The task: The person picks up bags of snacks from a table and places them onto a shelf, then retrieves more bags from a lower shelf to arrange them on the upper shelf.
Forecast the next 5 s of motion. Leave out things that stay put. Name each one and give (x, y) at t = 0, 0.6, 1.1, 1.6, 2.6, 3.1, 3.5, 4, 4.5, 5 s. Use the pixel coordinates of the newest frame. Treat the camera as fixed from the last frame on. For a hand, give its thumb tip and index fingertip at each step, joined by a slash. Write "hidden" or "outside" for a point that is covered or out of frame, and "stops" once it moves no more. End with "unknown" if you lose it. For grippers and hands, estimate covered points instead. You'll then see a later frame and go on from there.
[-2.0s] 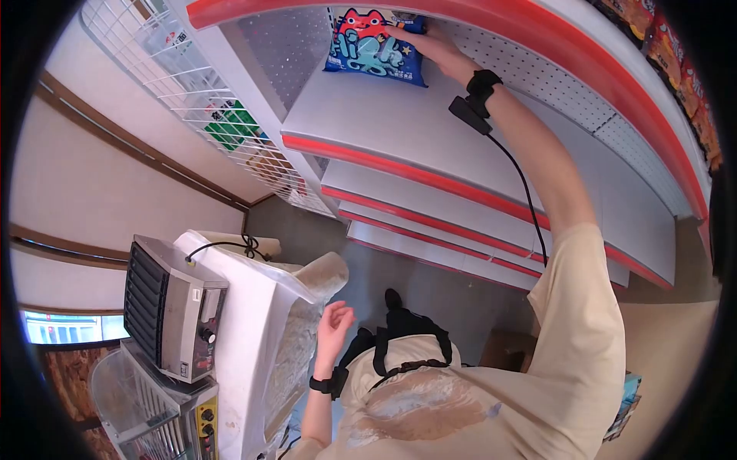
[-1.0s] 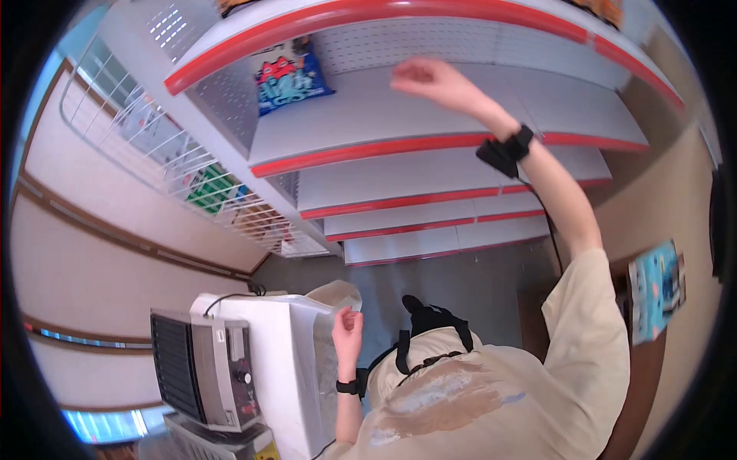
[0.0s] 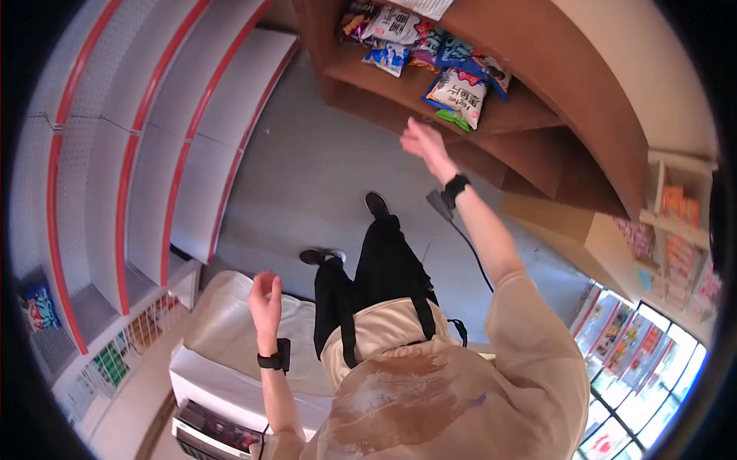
blue and cream squid chip bag: (472, 60) (472, 60) (472, 60) (472, 60) (472, 60) (472, 60) (480, 46) (470, 47) (441, 84) (334, 99)
purple and white squid chip bag: (397, 28) (423, 41) (402, 39) (402, 48) (388, 91) (380, 104) (366, 128) (360, 140) (309, 180) (234, 259)
left hand: (277, 281)/(272, 277) (342, 249)/(338, 245) (337, 116)/(328, 122) (367, 50)/(350, 58) (343, 106)/(350, 104) (386, 156)/(366, 139) (369, 169)/(352, 158) (365, 185)/(346, 172) (322, 230)/(294, 218) (269, 287)/(242, 282)
right hand: (411, 121)/(408, 128) (447, 39)/(426, 54) (444, 49)/(421, 66) (432, 60)/(424, 67) (420, 105)/(414, 102) (413, 111)/(412, 106) (484, 57)/(482, 61) (482, 52)/(481, 49) (457, 101)/(453, 101) (376, 130)/(376, 124)

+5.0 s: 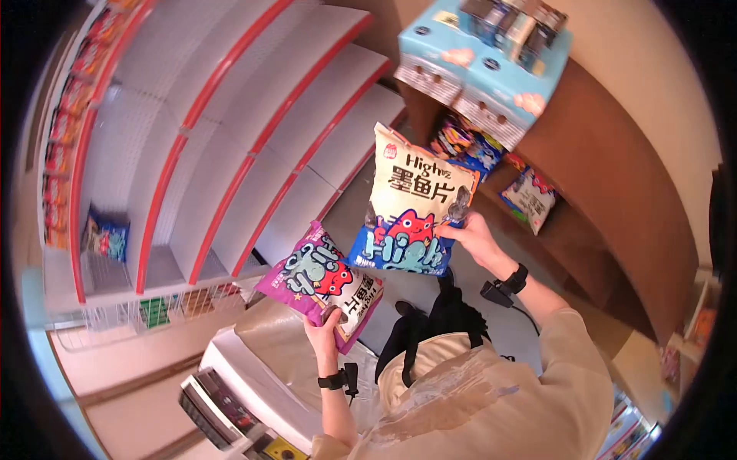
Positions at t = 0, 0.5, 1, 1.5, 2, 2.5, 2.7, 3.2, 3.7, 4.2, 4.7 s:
blue and cream squid chip bag: (106, 237) (106, 237) (106, 237) (106, 237) (106, 237) (106, 237) (106, 237) (113, 256) (112, 257) (167, 429) (167, 429)
blue and cream squid chip bag: (415, 207) (299, 251) (126, 231) (111, 196) (111, 205) (144, 406) stops
purple and white squid chip bag: (322, 284) (292, 326) (216, 326) (207, 309) (200, 308) (208, 318) (206, 323) (210, 336) (208, 335) (203, 333) (208, 328)
left hand: (337, 311)/(317, 302) (310, 344)/(293, 337) (227, 342)/(219, 335) (215, 321)/(211, 320) (208, 318)/(205, 319) (216, 327)/(213, 328) (214, 332)/(211, 333) (218, 343)/(217, 347) (218, 344)/(214, 346) (213, 344)/(209, 344) (220, 341)/(214, 341)
right hand: (437, 229)/(438, 224) (339, 256)/(340, 245) (124, 232)/(130, 220) (106, 193)/(110, 181) (104, 197)/(107, 188) (105, 231)/(107, 218) (104, 265)/(92, 261) (111, 258)/(96, 263) (110, 258)/(95, 260) (105, 246)/(99, 239) (213, 258)/(211, 249)

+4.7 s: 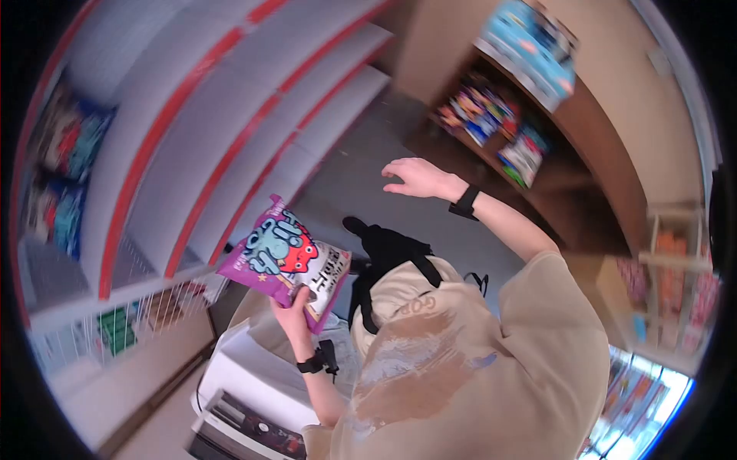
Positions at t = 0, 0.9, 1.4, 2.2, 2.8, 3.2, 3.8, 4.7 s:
blue and cream squid chip bag: (524, 153) (524, 153) (434, 65) (442, 62) (437, 94) (367, 110) (72, 268) (70, 210)
purple and white squid chip bag: (288, 260) (331, 239) (326, 247) (326, 243) (328, 248) (314, 261) (246, 290) (216, 276)
left hand: (306, 289)/(282, 281) (353, 269)/(330, 267) (348, 273)/(327, 273) (350, 270)/(326, 270) (356, 271)/(332, 271) (344, 278)/(320, 280) (270, 305)/(252, 304) (230, 282)/(224, 289)
right hand: (389, 188)/(387, 174) (457, 85)/(452, 103) (449, 80)/(443, 86) (452, 78)/(449, 80) (466, 115)/(460, 112) (429, 108)/(421, 102) (156, 119)/(163, 105) (84, 144)/(96, 146)

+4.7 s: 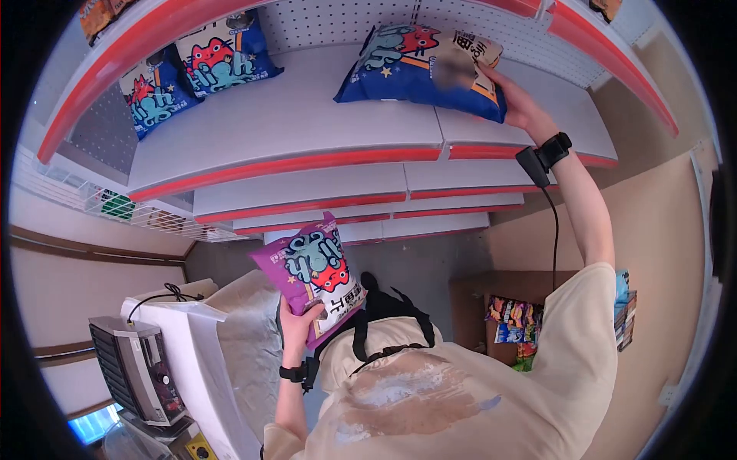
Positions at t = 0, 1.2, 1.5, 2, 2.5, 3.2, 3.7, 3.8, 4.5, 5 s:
blue and cream squid chip bag: (426, 71) (432, 60) (433, 56) (424, 60) (325, 45) (330, 40) stops
purple and white squid chip bag: (313, 276) (302, 254) (291, 259) (287, 265) (274, 273) (277, 274) (309, 254) (330, 250) (429, 278) (496, 155)
left hand: (321, 306)/(299, 288) (301, 284)/(285, 263) (293, 289)/(277, 267) (292, 293)/(276, 273) (284, 303)/(264, 284) (286, 306)/(264, 288) (304, 293)/(287, 259) (316, 291)/(299, 250) (405, 290)/(420, 247) (343, 225)/(339, 199)
right hand: (482, 67)/(465, 75) (495, 56)/(472, 74) (466, 52)/(463, 64) (463, 59)/(476, 59) (374, 22)/(384, 8) (398, 14)/(398, 6) (432, 129)/(428, 93) (397, 211)/(387, 143) (455, 287)/(434, 243) (536, 202)/(531, 158)

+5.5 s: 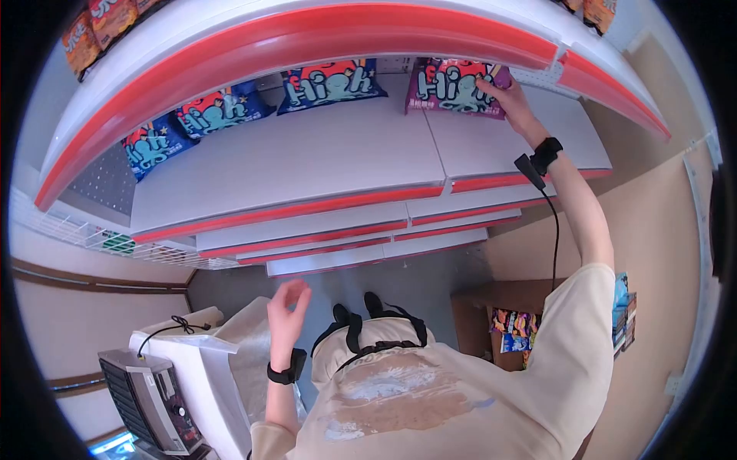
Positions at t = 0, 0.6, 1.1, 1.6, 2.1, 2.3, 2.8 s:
purple and white squid chip bag: (458, 87) (439, 82) (435, 63) (435, 63) (435, 63) hidden hidden
left hand: (307, 292)/(301, 283) (288, 312)/(284, 303) (270, 311)/(267, 302) (322, 295)/(323, 290) (359, 330)/(358, 325) (379, 354)/(378, 349) (417, 356)/(417, 352)
right hand: (476, 84)/(478, 71) (459, 78)/(461, 65) (499, 100)/(510, 87) (455, 312)/(458, 310) (480, 355)/(476, 357) (491, 352)/(487, 354) (495, 343)/(491, 348)

